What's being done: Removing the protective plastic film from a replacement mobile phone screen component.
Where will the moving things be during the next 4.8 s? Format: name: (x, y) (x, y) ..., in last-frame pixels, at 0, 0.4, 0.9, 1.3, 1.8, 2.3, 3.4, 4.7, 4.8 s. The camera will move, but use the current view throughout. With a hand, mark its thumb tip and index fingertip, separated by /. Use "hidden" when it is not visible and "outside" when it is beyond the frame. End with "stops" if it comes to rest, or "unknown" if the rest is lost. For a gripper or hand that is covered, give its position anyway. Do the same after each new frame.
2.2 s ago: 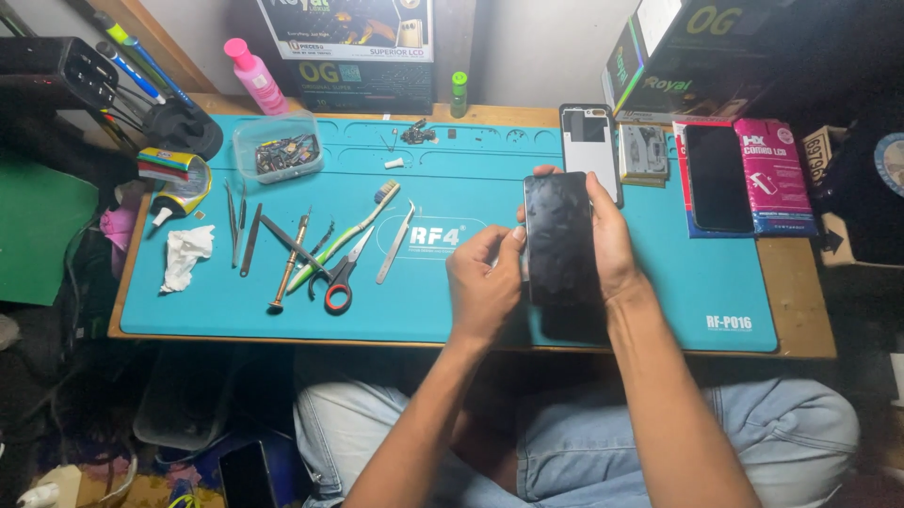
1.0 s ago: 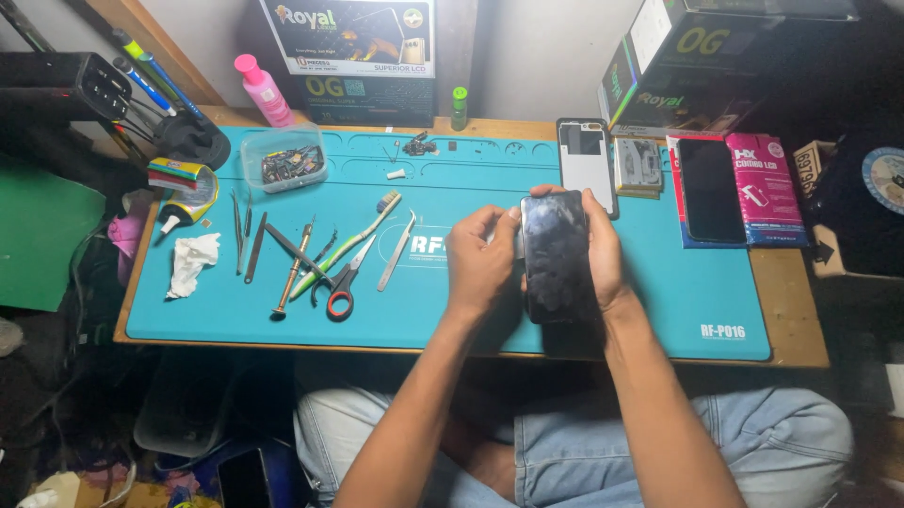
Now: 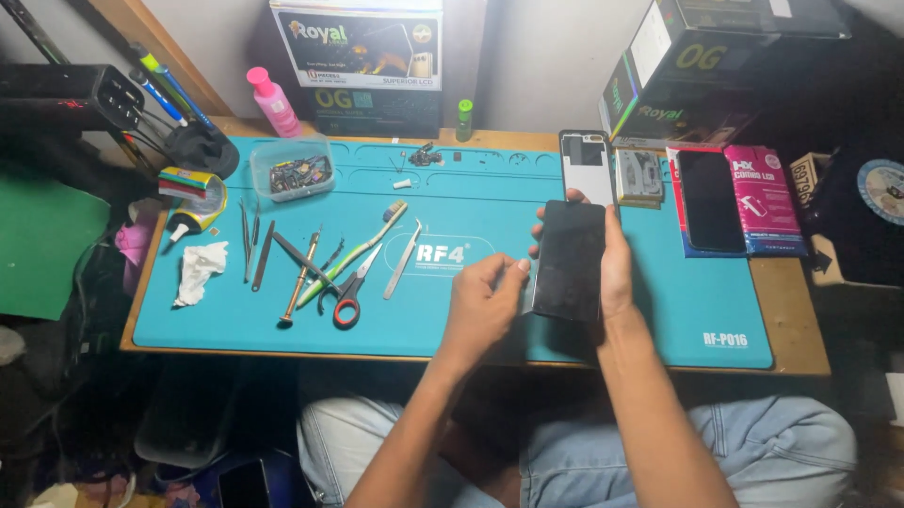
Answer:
black phone body frame: (569, 261) (571, 261) (539, 242) (547, 245) (548, 236) (556, 234) (526, 313) (545, 261) (545, 258)
phone LCD screen panel with orange flex cable: (569, 261) (571, 261) (533, 242) (544, 242) (546, 235) (554, 233) (526, 313) (545, 261) (545, 258)
clear plastic film piece: (527, 286) (515, 288) (485, 272) (493, 266) (489, 272) (490, 272) (479, 244) (499, 274) (499, 278)
left hand: (524, 264)/(525, 290) (507, 268)/(510, 293) (489, 245)/(489, 259) (488, 247)/(489, 250) (495, 265)/(488, 249) (494, 263)/(490, 248) (484, 260)/(502, 217) (503, 254)/(501, 256) (507, 259)/(505, 260)
right hand: (611, 202)/(571, 192) (618, 207)/(578, 194) (601, 182)/(576, 202) (590, 193)/(568, 198) (575, 214)/(570, 179) (581, 223)/(584, 178) (551, 258)/(509, 301) (573, 207)/(523, 214) (572, 206)/(524, 210)

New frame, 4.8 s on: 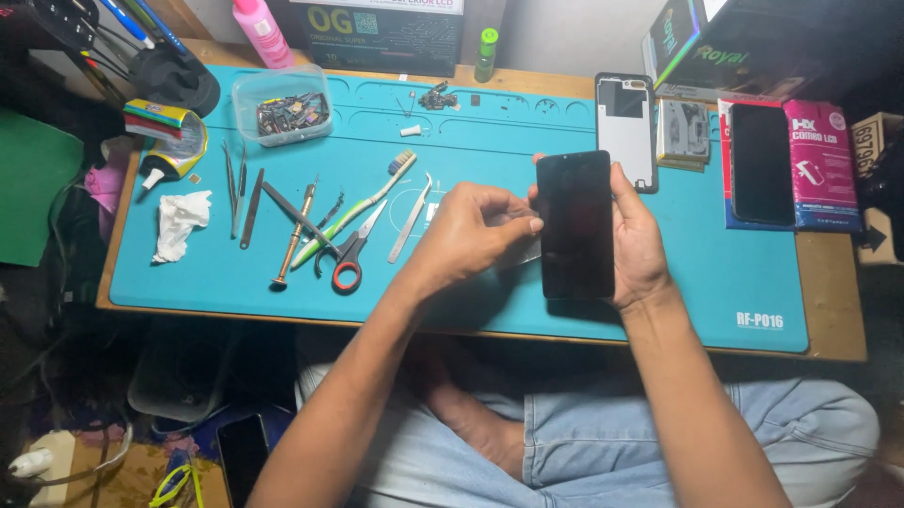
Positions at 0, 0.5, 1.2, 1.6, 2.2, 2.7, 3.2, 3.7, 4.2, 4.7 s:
black phone body frame: (576, 226) (579, 225) (581, 217) (618, 192) (610, 207) (616, 215) stops
phone LCD screen panel with orange flex cable: (576, 226) (579, 225) (574, 217) (612, 192) (604, 207) (611, 214) (607, 214) (605, 219) (600, 219) (577, 217)
clear plastic film piece: (523, 247) (531, 262) (487, 219) (461, 193) stops
left hand: (533, 225)/(531, 226) (541, 246)/(537, 247) (495, 188)/(455, 148) (604, 276)/(585, 164) (600, 265)/(601, 162) (603, 272)/(611, 172) (601, 270)/(612, 173) (598, 271)/(604, 176) (599, 271)/(603, 176) (576, 265)/(582, 178)
right hand: (614, 165)/(556, 167) (619, 165)/(557, 158) (609, 172)/(594, 150) (589, 246)/(611, 150) (585, 269)/(602, 160) (588, 272)/(605, 168) (589, 270)/(610, 170) (590, 274)/(611, 171) (592, 274)/(612, 174) (604, 271)/(621, 173)

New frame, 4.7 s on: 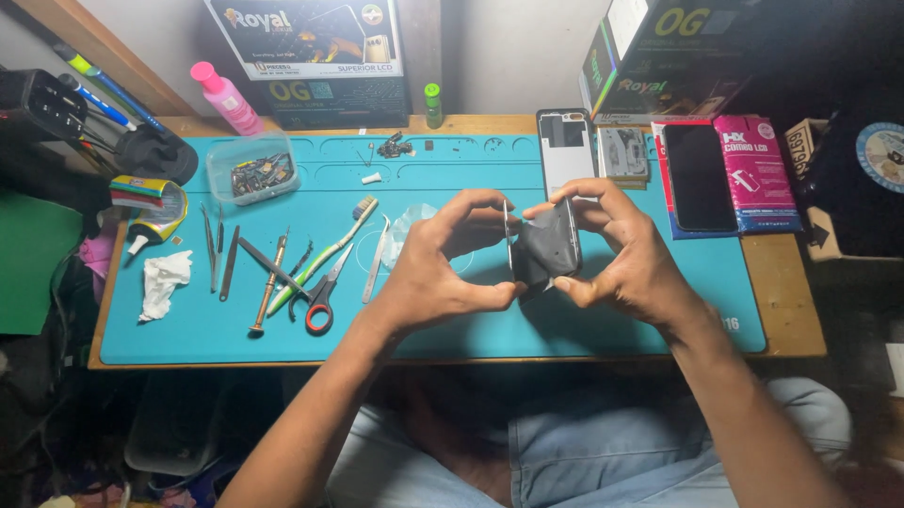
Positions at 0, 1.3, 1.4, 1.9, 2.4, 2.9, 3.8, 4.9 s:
black phone body frame: (552, 243) (549, 254) (555, 253) (562, 278) (546, 277) (542, 290) (560, 270) (615, 234)
phone LCD screen panel with orange flex cable: (511, 244) (464, 254) (465, 251) (474, 242) (468, 263) (471, 270) (470, 267) (491, 267)
left hand: (516, 288)/(511, 208) (483, 278)/(477, 258) (477, 270)/(481, 266) (445, 255)/(449, 259) (429, 232)/(424, 203) (478, 242)/(457, 251) (451, 207)/(456, 208) (543, 279)/(559, 276)
right hand: (548, 291)/(551, 199) (516, 295)/(549, 219) (517, 295)/(549, 218) (506, 307)/(565, 230) (512, 313)/(548, 230) (511, 322)/(542, 237) (520, 315)/(567, 229) (648, 260)/(596, 205)

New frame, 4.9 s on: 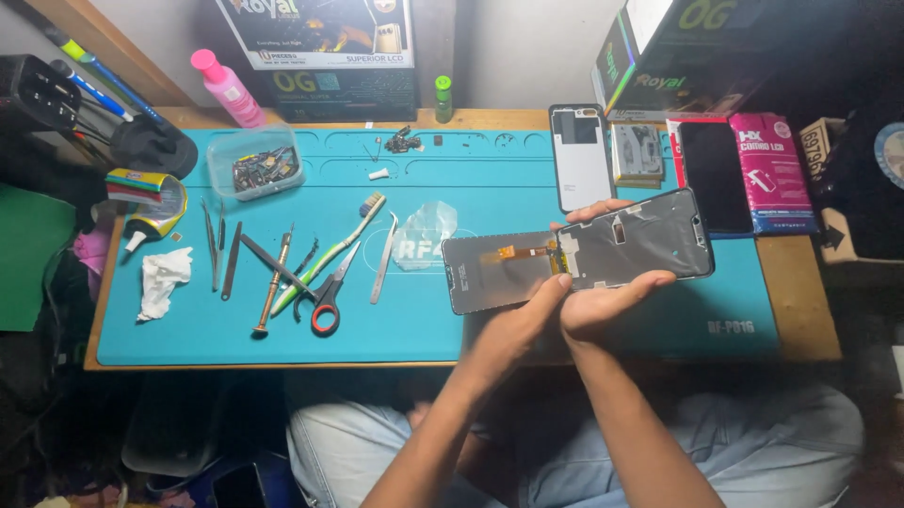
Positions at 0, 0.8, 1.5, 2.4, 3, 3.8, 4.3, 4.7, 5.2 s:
black phone body frame: (634, 241) (647, 252) (650, 252) (660, 245) (694, 236) (596, 267) (591, 273) stops
phone LCD screen panel with orange flex cable: (503, 271) (497, 275) (491, 270) (498, 274) (481, 275) (443, 275) (462, 268) (461, 271) (461, 294)
left hand: (557, 285)/(572, 281) (565, 270)/(549, 289) (553, 261)/(545, 276) (545, 288)/(554, 286) (552, 277)/(541, 277) (467, 292)/(469, 283) (471, 285)/(473, 271) (469, 292)/(470, 264) (493, 298)/(475, 282)
right hand: (668, 270)/(615, 211) (688, 278)/(617, 212) (728, 273)/(634, 211) (699, 308)/(720, 278) (803, 297)/(651, 198) (649, 220)/(558, 232) (642, 230)/(553, 238) stops

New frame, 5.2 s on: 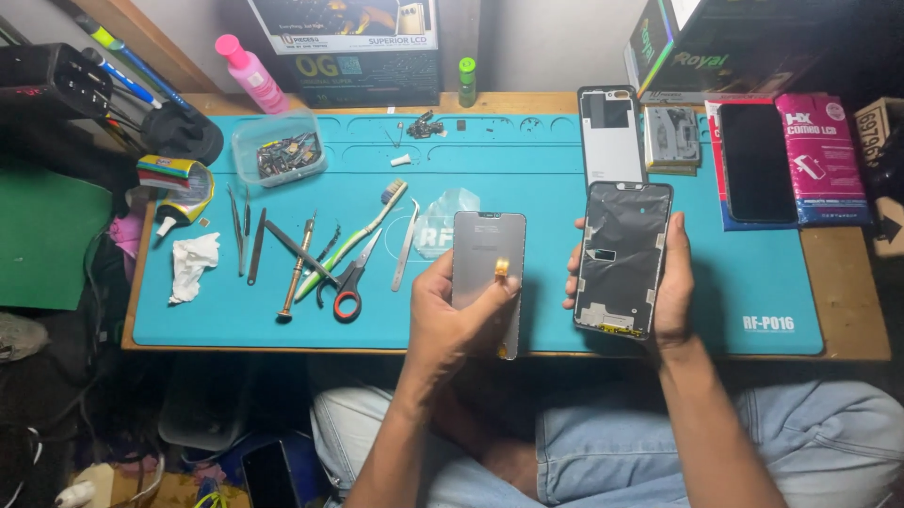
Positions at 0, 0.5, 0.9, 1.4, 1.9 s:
phone LCD screen panel with orange flex cable: (487, 284) (487, 280) (480, 279) (475, 279) (512, 266)
left hand: (521, 288)/(502, 272) (517, 286)/(504, 273) (493, 278)/(488, 253) (485, 269)/(483, 244) (514, 262)/(507, 243)

